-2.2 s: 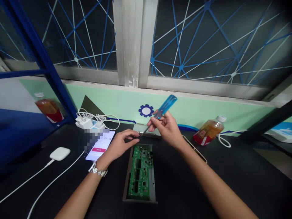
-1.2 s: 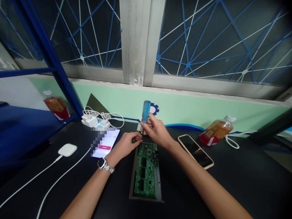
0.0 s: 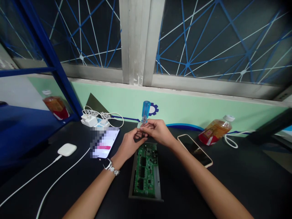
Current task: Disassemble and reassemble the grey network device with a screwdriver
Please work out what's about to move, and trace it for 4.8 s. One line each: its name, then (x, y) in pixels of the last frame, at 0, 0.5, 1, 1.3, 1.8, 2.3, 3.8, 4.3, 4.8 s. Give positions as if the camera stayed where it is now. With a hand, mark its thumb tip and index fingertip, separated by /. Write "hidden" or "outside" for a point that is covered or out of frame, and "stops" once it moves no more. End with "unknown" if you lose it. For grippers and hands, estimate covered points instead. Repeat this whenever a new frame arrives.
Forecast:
left hand: (146, 139)/(146, 134) (144, 137)/(146, 138) (146, 138)/(144, 136) (146, 138)/(144, 138) (145, 138)/(148, 137) (145, 137)/(146, 137) (144, 137)/(147, 139) (142, 138)/(145, 141) (147, 141)/(147, 138)
right hand: (141, 129)/(142, 130) (140, 130)/(140, 127) (140, 130)/(144, 131) (139, 129)/(145, 129) (144, 129)/(144, 131) (142, 128)/(143, 129) (143, 123)/(142, 124) (142, 124)/(145, 127) (146, 121)/(148, 122)

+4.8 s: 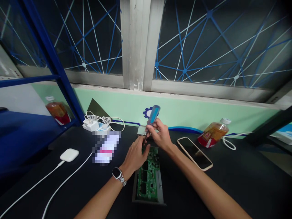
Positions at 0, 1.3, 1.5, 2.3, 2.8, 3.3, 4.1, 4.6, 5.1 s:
blue-handled screwdriver: (151, 122) (202, 198) (202, 198) (202, 198) (202, 198) (202, 198) (202, 198) (196, 185) (195, 124)
grey network device body with green circuit board: (149, 175) (144, 163) (145, 151) (154, 153) (156, 153) (160, 144) (148, 142) stops
grey metal device cover: (142, 131) (151, 129) (173, 119) (159, 151) (158, 152) (161, 142) hidden hidden hidden
left hand: (149, 144)/(148, 141) (136, 150)/(133, 148) (140, 140)/(135, 132) (147, 145)/(145, 140) (149, 146)/(146, 139) (131, 151)/(131, 150) (132, 143)/(131, 142) (150, 144)/(150, 144) (146, 137)/(146, 136)
right hand: (148, 125)/(150, 126) (160, 134)/(158, 131) (180, 125)/(177, 122) (170, 149)/(163, 152) (166, 153)/(160, 146) (170, 157)/(167, 140) (163, 156)/(154, 146) (182, 179)/(190, 185) (178, 124)/(177, 128)

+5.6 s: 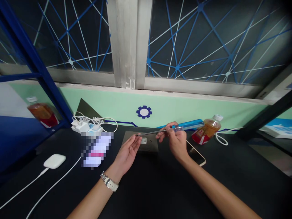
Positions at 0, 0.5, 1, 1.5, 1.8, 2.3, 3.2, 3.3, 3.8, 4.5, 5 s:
blue-handled screwdriver: (171, 128) (172, 126) (167, 127) (162, 128) (160, 127) (158, 126) (155, 126) (156, 125) stops
left hand: (135, 138)/(135, 136) (136, 139)/(137, 137) (149, 148)/(151, 144) (151, 148)/(153, 147) (154, 147)/(154, 145) (153, 146)/(156, 143) (153, 147)/(158, 144) (153, 147)/(157, 143) (152, 146)/(154, 145) (153, 146)/(153, 146) (153, 148)/(155, 144)
right hand: (167, 126)/(167, 130) (168, 125)/(166, 129) (161, 128)/(164, 133) (156, 131)/(161, 136) (153, 132)/(161, 135) (156, 137)/(150, 136) (154, 137)/(149, 135) (153, 137)/(151, 136) (150, 137)/(151, 134) (150, 137)/(153, 135) (152, 138)/(151, 140)

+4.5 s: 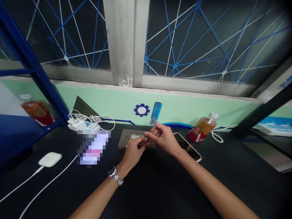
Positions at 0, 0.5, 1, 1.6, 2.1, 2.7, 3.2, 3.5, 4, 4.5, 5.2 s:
blue-handled screwdriver: (153, 122) (154, 123) (152, 121) (154, 122) (155, 122) (152, 122) (155, 122) (154, 123) (169, 121) (170, 129) (169, 129)
left hand: (150, 144)/(150, 144) (150, 145)/(152, 141) (149, 143)/(152, 143) (149, 143)/(151, 143) (149, 145)/(150, 143) (146, 145)/(151, 143) (139, 153)/(148, 150) (140, 154)/(147, 150) (140, 154)/(149, 149) (147, 156)/(153, 151) (146, 150)/(145, 132)
right hand: (146, 134)/(150, 132) (149, 135)/(148, 137) (149, 134)/(145, 132) (147, 134)/(147, 132) (147, 134)/(152, 138) (147, 136)/(150, 137) (147, 134)/(153, 136) (148, 135)/(152, 137) (164, 123)/(164, 126) (168, 128)/(167, 130) (167, 128)/(166, 130)

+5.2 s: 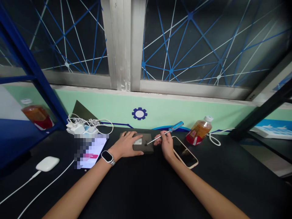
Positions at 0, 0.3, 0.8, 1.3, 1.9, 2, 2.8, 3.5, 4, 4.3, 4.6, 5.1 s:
blue-handled screwdriver: (165, 133) (168, 133) (168, 132) (152, 116) (148, 119) (148, 120) (146, 120) (147, 120) (147, 119) (145, 120) (146, 119) (150, 121)
grey network device body with green circuit board: (138, 143) (134, 153) (131, 156) (134, 159) stops
left hand: (143, 153)/(143, 136) (138, 151)/(132, 139) (139, 142)/(146, 140) stops
right hand: (163, 131)/(163, 133) (166, 131)/(166, 133) (165, 131)/(165, 133) (147, 124)/(148, 125) (143, 128)/(144, 129) (143, 128)/(144, 129) (143, 129)/(141, 127) (143, 130)/(145, 132) (142, 131)/(145, 132) (141, 133)/(143, 131) stops

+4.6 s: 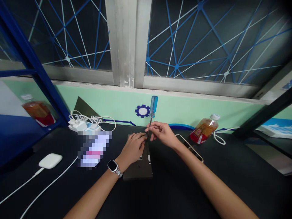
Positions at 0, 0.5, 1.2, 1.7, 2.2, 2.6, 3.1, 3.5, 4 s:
blue-handled screwdriver: (152, 116) (155, 118) (150, 117) (153, 117) (153, 116) (153, 117) (171, 116) (177, 139) (175, 142)
left hand: (143, 141)/(149, 139) (143, 142)/(149, 139) (143, 142)/(149, 139) (144, 142)/(149, 139) (143, 142)/(149, 138) (143, 142)/(149, 139) (143, 143)/(147, 137) (146, 150)/(147, 148) (147, 148)/(148, 148)
right hand: (149, 129)/(148, 129) (147, 130)/(146, 127) (146, 131)/(149, 129) (147, 130)/(147, 130) (147, 130)/(150, 129) (147, 131)/(148, 131) (161, 124)/(159, 124) (165, 143)/(169, 141) (165, 143)/(168, 143)

